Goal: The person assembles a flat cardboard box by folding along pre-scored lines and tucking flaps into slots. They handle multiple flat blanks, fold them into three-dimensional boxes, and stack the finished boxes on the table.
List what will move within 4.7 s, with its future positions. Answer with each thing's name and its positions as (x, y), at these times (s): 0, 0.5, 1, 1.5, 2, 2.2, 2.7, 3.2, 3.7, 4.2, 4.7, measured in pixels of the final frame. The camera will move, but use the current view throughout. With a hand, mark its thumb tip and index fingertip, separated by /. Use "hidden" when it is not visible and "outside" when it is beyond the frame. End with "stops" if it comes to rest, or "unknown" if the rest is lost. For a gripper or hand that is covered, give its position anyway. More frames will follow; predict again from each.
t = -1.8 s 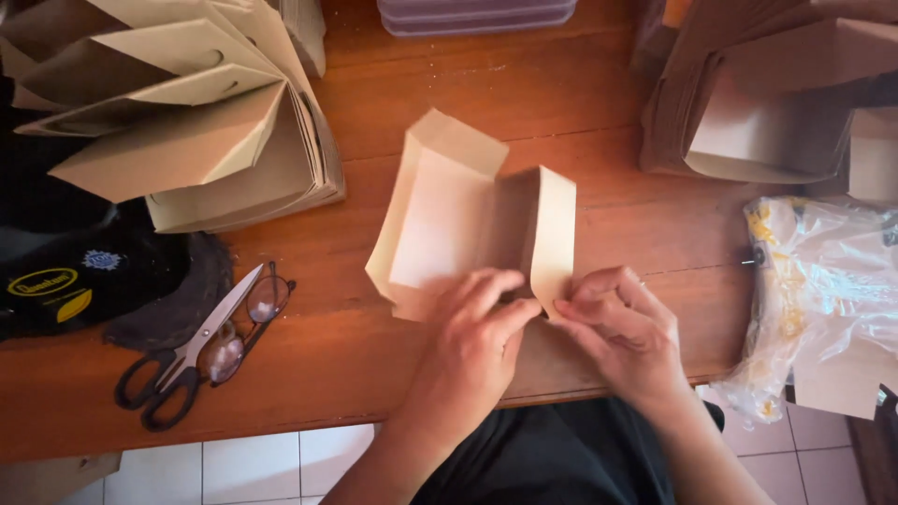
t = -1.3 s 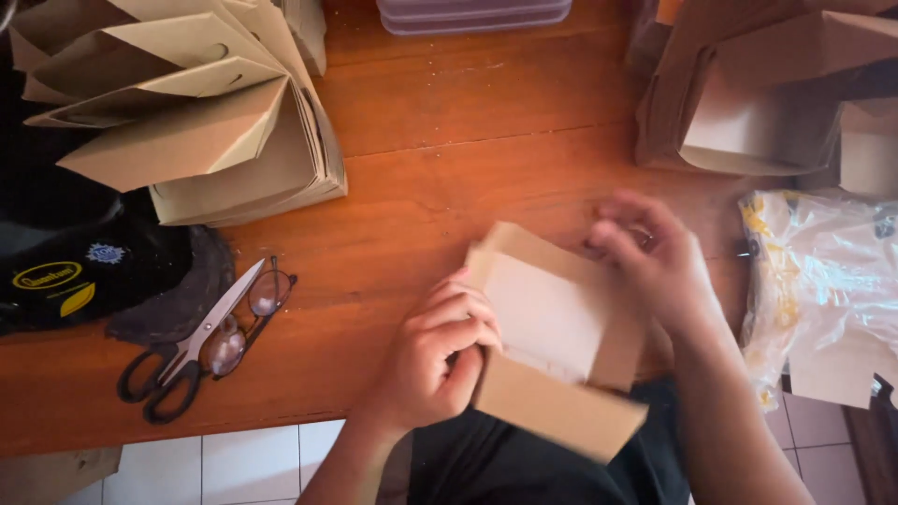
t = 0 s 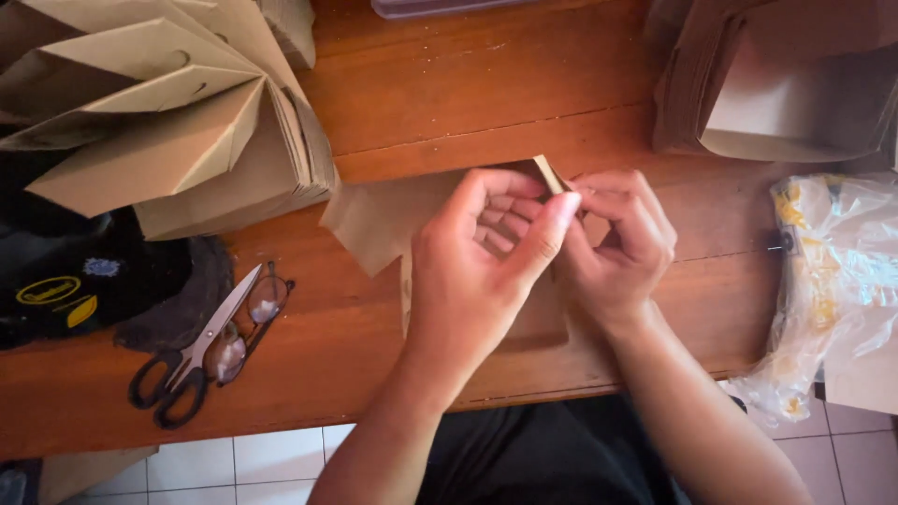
brown cardboard box: (456, 252) (456, 244) (451, 240) (460, 244) (457, 275) (447, 270) (427, 265) (421, 236) (467, 248) (478, 256) (505, 305)
left hand: (569, 205)/(545, 201) (544, 226)/(534, 211) (541, 229)/(542, 215) (549, 230)/(546, 223) (552, 226)/(527, 209) (544, 234)/(527, 216) (507, 244)/(498, 229) (495, 257)/(492, 232) (540, 279)/(554, 212) (572, 300)/(568, 250) (404, 310)/(405, 262)
right hand: (568, 195)/(575, 202) (568, 207)/(581, 192) (561, 214)/(578, 210) (568, 216)/(572, 212) (557, 219)/(560, 208) (544, 233)/(546, 223) (527, 233)/(532, 228) (519, 239)/(520, 238) (566, 215)/(589, 210) (589, 198)/(588, 208) (569, 195)/(580, 207)

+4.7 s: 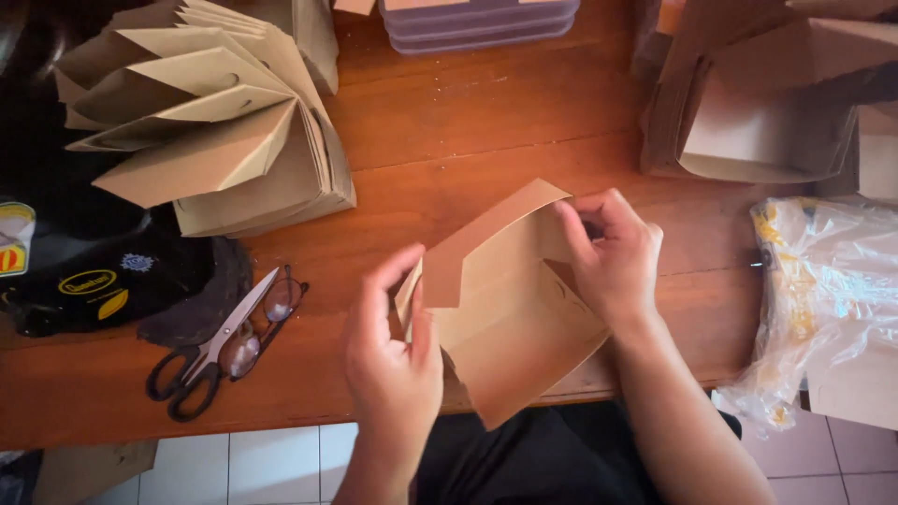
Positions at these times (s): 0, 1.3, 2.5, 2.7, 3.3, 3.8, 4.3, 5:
brown cardboard box: (502, 302) (501, 280) (508, 278) (507, 298) (509, 312) (481, 328) (524, 320) (519, 311)
left hand: (411, 300)/(414, 255) (459, 304)/(457, 288) (464, 309)/(465, 296) (450, 310)/(456, 300) (461, 288)/(448, 247) (389, 277)/(383, 231) (432, 254)/(433, 229) (453, 288)/(447, 236)
right hand: (563, 207)/(573, 218) (495, 304)/(505, 307) (506, 300)/(510, 286) (506, 307)/(505, 282) (490, 283)/(497, 299) (567, 291)/(563, 298) (574, 243)/(574, 220) (566, 261)/(551, 229)

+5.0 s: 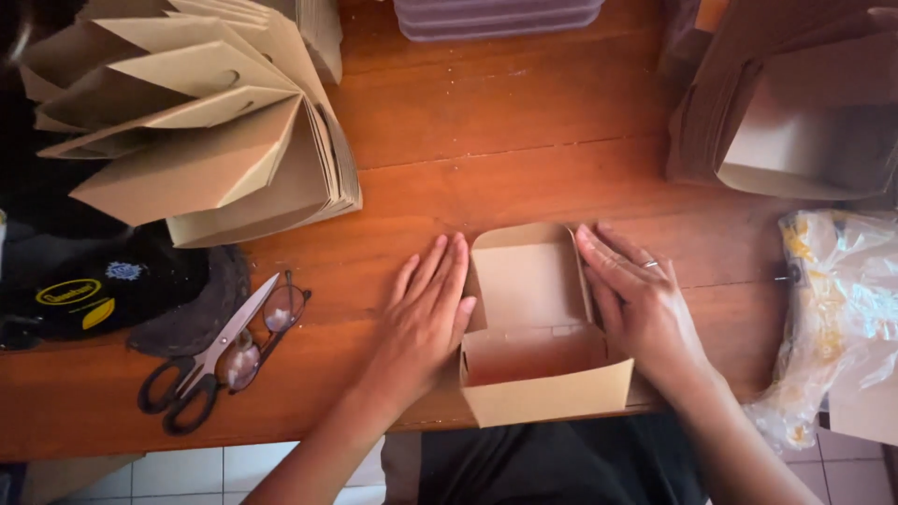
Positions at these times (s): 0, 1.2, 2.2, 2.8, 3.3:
brown cardboard box: (540, 327) (534, 322) (536, 329) (558, 334) (542, 273)
left hand: (471, 302)/(465, 246) (480, 296)/(481, 230) (485, 302)/(465, 256) (485, 349)/(478, 292) (471, 321)/(450, 326)
right hand: (589, 274)/(575, 240) (572, 272)/(552, 230) (562, 304)/(576, 241) (616, 327)/(602, 310) (599, 297)/(621, 300)

